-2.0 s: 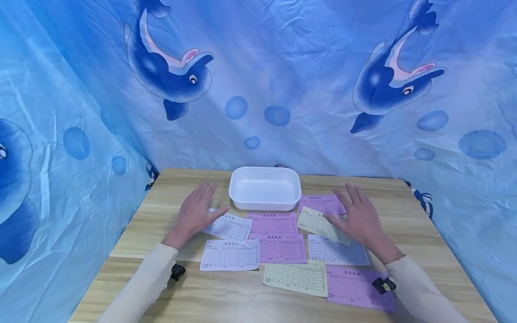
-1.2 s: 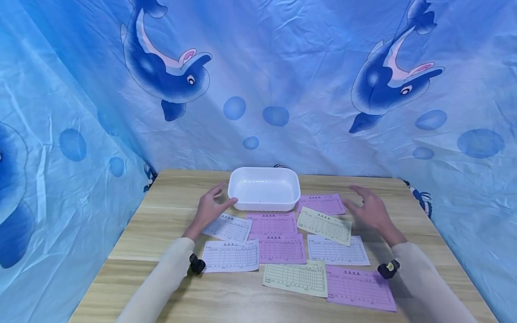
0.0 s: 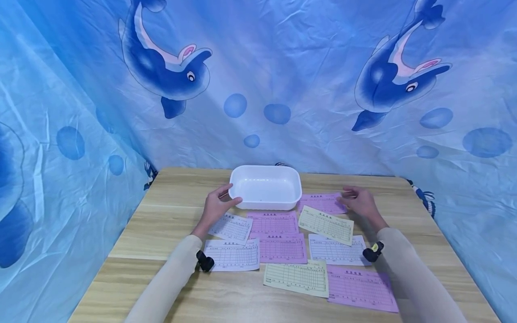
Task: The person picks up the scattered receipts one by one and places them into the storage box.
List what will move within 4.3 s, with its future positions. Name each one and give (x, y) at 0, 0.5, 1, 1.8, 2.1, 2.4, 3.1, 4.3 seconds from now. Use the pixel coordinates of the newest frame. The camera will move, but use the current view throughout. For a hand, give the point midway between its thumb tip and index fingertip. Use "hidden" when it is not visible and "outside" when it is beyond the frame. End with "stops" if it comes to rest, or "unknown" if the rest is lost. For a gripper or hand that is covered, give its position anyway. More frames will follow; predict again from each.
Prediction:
pink receipt: (322, 203) (322, 204) (323, 202) (328, 191) (330, 187) (330, 183) (327, 171) (286, 167)
right hand: (338, 195) (337, 199) (338, 199) (346, 188) (349, 184) (351, 179) (349, 167) (306, 164)

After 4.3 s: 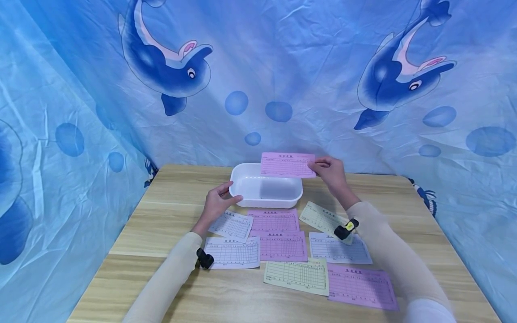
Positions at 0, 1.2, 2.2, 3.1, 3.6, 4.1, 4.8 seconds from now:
pink receipt: (288, 165) (262, 177) (258, 187) stops
right hand: (307, 163) (277, 174) (270, 180) (283, 170) (307, 176) (338, 193) (353, 217)

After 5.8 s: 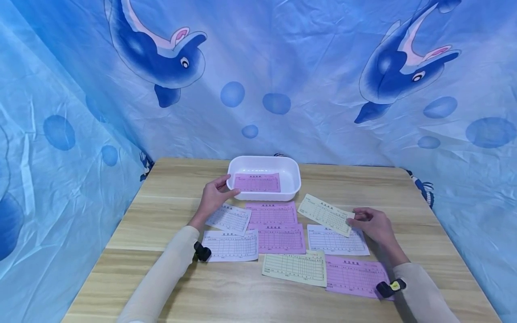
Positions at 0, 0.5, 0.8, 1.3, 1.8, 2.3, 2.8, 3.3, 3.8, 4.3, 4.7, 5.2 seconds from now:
yellow receipt: (326, 215) (325, 211) (326, 204) (328, 206) (330, 201) (330, 194) (325, 175) (312, 164) (293, 157) (278, 159) (265, 164) (256, 169)
right hand: (349, 218) (349, 218) (349, 213) (352, 209) (358, 203) (358, 197) (352, 183) (337, 169) (316, 161) (298, 158) (285, 160) (274, 165)

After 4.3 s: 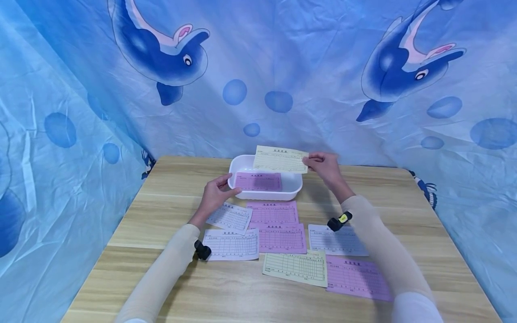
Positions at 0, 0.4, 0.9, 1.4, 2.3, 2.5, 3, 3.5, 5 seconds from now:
yellow receipt: (281, 160) (268, 163) (259, 169) (256, 175) (259, 182) stops
right hand: (301, 158) (288, 159) (276, 165) (271, 168) (276, 163) (282, 161) (311, 168) (341, 191) (358, 231)

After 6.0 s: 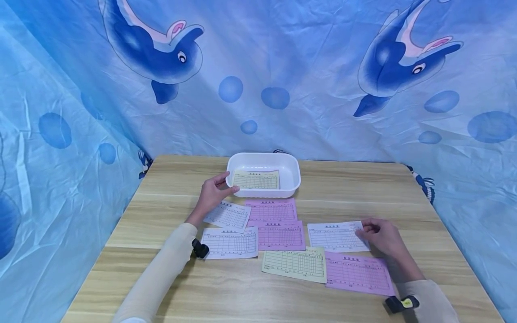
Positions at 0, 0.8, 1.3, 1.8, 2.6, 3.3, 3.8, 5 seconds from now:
white receipt: (338, 237) (337, 226) (333, 212) (330, 198) (309, 173) (285, 160) (268, 159) (256, 171)
right hand: (356, 232) (357, 222) (355, 212) (353, 200) (331, 173) (305, 158) (285, 156) (270, 165)

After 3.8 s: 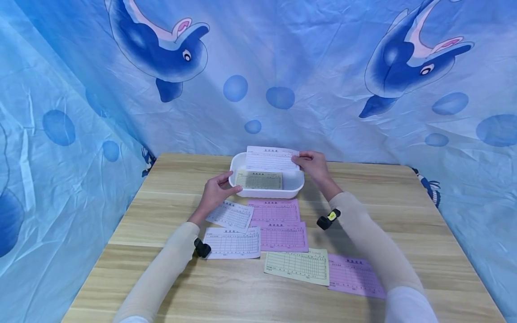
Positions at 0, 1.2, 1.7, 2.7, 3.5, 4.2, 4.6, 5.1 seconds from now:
white receipt: (272, 160) (259, 171) (259, 175) (261, 180) stops
right hand: (290, 156) (273, 165) (272, 166) (302, 167) (349, 213) (374, 242) (383, 252) (383, 261)

